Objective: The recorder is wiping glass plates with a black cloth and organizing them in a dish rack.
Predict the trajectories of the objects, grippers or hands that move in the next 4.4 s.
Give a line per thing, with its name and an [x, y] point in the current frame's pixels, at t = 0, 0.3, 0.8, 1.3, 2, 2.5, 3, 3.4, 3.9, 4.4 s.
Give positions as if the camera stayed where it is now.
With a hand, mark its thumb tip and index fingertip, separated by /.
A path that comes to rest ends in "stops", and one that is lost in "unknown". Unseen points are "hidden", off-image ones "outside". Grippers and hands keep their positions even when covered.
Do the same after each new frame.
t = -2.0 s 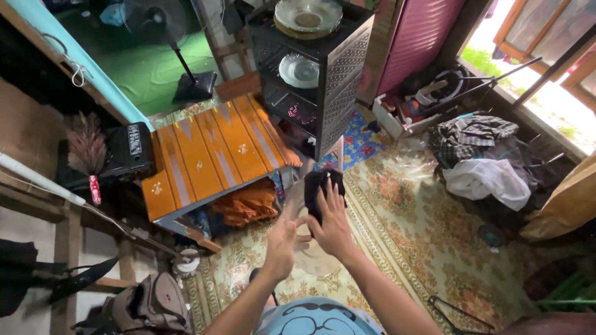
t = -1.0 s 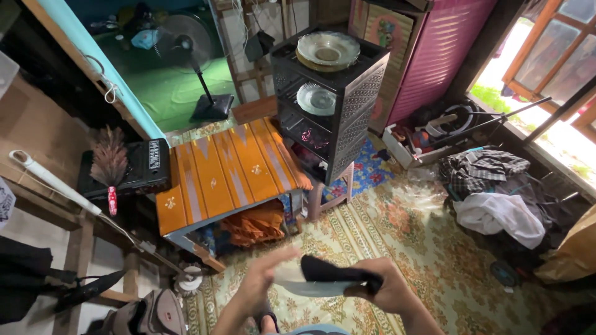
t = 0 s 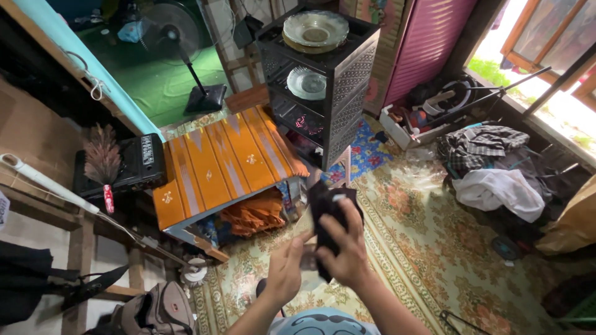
clear glass plate with scalloped rim: [312, 237] [307, 235] [312, 228] [320, 243] [320, 247] [314, 237] [289, 224] [288, 218] [314, 211] [417, 220]
black cloth: [333, 219] [314, 226] [323, 230] [337, 213] [336, 225] [332, 230] [294, 221] [294, 217] [321, 210] [433, 217]
left hand: [297, 241]/[314, 233] [293, 244]/[314, 246] [276, 229]/[301, 223] [304, 249]/[322, 244] [302, 249]/[318, 243] [294, 243]/[310, 236] [294, 242]/[299, 229] [285, 226]/[292, 217] [310, 216]/[318, 209] [398, 216]/[411, 222]
right hand: [313, 253]/[322, 220] [304, 257]/[305, 234] [315, 262]/[318, 240] [330, 243]/[330, 219] [333, 247]/[333, 220] [330, 240]/[340, 215] [285, 218]/[301, 192] [305, 204]/[309, 194] [333, 191]/[344, 184] [434, 225]/[449, 211]

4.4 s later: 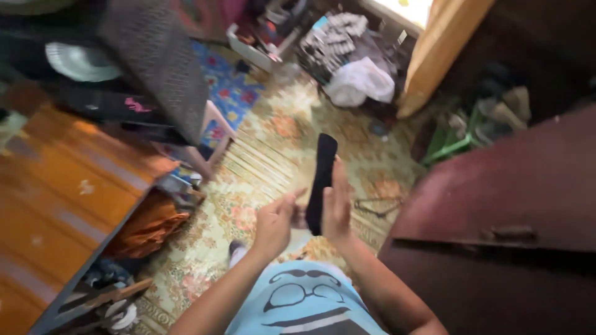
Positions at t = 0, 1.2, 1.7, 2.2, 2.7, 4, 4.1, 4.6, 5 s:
clear glass plate with scalloped rim: [309, 191] outside outside outside outside [206, 84] [208, 96] [113, 192] outside
black cloth: [322, 181] outside outside outside outside [204, 106] [174, 97] [79, 218] [36, 269]
left hand: [290, 198]/[305, 192] outside outside outside outside [232, 119]/[205, 119] [222, 125]/[193, 127] [134, 217]/[118, 218] outside
right hand: [326, 192]/[334, 166] outside outside outside outside [252, 127]/[210, 122] [224, 132]/[181, 110] [149, 217]/[93, 228] [84, 249]/[35, 276]

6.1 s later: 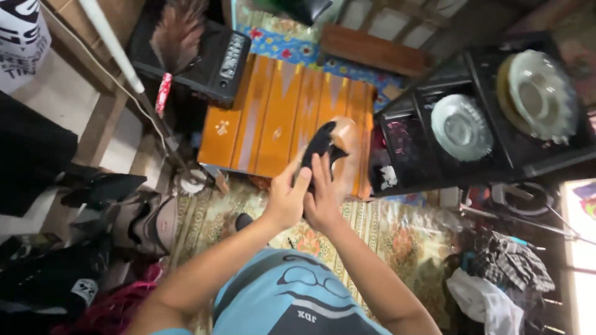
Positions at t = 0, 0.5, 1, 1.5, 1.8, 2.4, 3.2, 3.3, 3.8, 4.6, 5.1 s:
clear glass plate with scalloped rim: [328, 166] [357, 246] [358, 264] [368, 220] [358, 219] [368, 184] [364, 168] [367, 177] [358, 211] [337, 198] [330, 173]
black cloth: [321, 154] [342, 223] [346, 245] [359, 217] [394, 213] [382, 189] [373, 191] [375, 196] [477, 224] [355, 188] [332, 204]
left hand: [308, 170]/[310, 151] [331, 246]/[340, 224] [332, 257]/[343, 239] [343, 206]/[355, 192] [341, 202]/[353, 187] [345, 173]/[357, 155] [339, 145]/[354, 139] [334, 145]/[346, 135] [315, 194]/[340, 193] [324, 197]/[326, 208] [301, 156]/[327, 164]
right hand: [307, 187]/[315, 154] [319, 255]/[337, 225] [311, 272]/[339, 245] [323, 237]/[353, 209] [359, 211]/[398, 197] [346, 199]/[383, 179] [360, 224]/[369, 193] [366, 225]/[375, 205] [485, 271]/[482, 231] [333, 209]/[352, 186] [308, 220]/[329, 202]

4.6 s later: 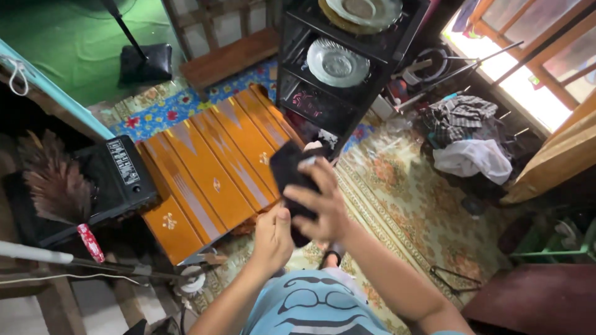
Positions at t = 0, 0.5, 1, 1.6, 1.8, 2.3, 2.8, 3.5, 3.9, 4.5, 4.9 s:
clear glass plate with scalloped rim: [296, 200] [274, 186] [306, 197] [313, 194] [308, 204] [308, 195] [318, 210] [316, 222] [310, 219] [324, 205] [370, 188]
black cloth: [298, 184] [298, 207] [319, 184] [328, 178] [311, 192] [317, 195] [325, 196] [321, 200] [317, 218] [331, 216] [406, 211]
left hand: [285, 209]/[296, 214] [240, 195]/[267, 181] [297, 215]/[303, 206] [301, 214]/[307, 224] [301, 211]/[305, 220] [299, 214]/[308, 216] [306, 224]/[312, 235] [305, 249]/[301, 265] [293, 241]/[303, 249] [350, 257]/[336, 224] [386, 254]/[386, 217]
right hand: [297, 214]/[295, 185] [291, 235]/[294, 207] [321, 200]/[324, 167] [327, 199]/[330, 168] [302, 224]/[306, 196] [307, 232]/[324, 195] [317, 237]/[329, 196] [323, 249]/[319, 206] [316, 259]/[323, 213] [372, 223]/[328, 226] [417, 208]/[411, 192]

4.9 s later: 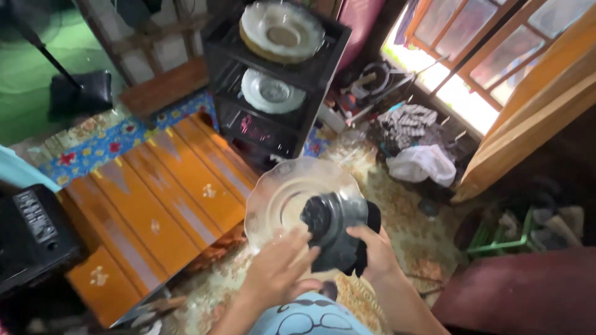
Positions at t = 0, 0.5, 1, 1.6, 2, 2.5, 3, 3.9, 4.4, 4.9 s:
clear glass plate with scalloped rim: [305, 214] [362, 188] [407, 175] [387, 172] [345, 189] [318, 193] [302, 194] [292, 217] stops
black cloth: [343, 234] [427, 176] [415, 152] [392, 144] [338, 155] [304, 191] [299, 206] [292, 189] [289, 182] [282, 191]
left hand: [321, 288]/[315, 249] [324, 207]/[320, 169] [395, 190]/[379, 162] [376, 184]/[364, 161] [328, 199]/[323, 179] [307, 209]/[295, 187] [292, 212]/[276, 187] [275, 223]/[264, 201] [279, 226]/[265, 204] [276, 231]/[261, 210]
right hand: [352, 230]/[346, 213] [421, 182]/[431, 160] [380, 177]/[406, 142] [369, 167]/[394, 133] [320, 194]/[327, 157] [306, 230]/[299, 196] [310, 252]/[291, 206] [286, 227]/[285, 186] [278, 218]/[281, 176] [277, 231]/[272, 189]

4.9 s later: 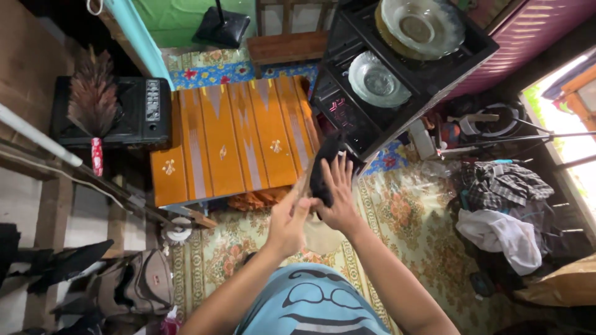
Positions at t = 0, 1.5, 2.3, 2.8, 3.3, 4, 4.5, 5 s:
clear glass plate with scalloped rim: [324, 197] [411, 225] [406, 241] [403, 244] [418, 240] [405, 233] [414, 241] [418, 226]
black cloth: [331, 169] [385, 225] [428, 225] [418, 225] [408, 219] [436, 209] [418, 208] [397, 215]
left hand: [307, 200]/[305, 176] [398, 224]/[398, 200] [395, 223]/[398, 213] [398, 238]/[398, 222] [405, 227]/[407, 210] [392, 219]/[394, 202] [391, 222]/[397, 209] [400, 221]/[403, 203]
right hand: [308, 202]/[323, 163] [364, 264]/[377, 221] [391, 229]/[424, 212] [382, 235]/[413, 215] [376, 242]/[403, 213] [399, 220]/[431, 197] [389, 231]/[426, 199] [365, 240]/[390, 212]

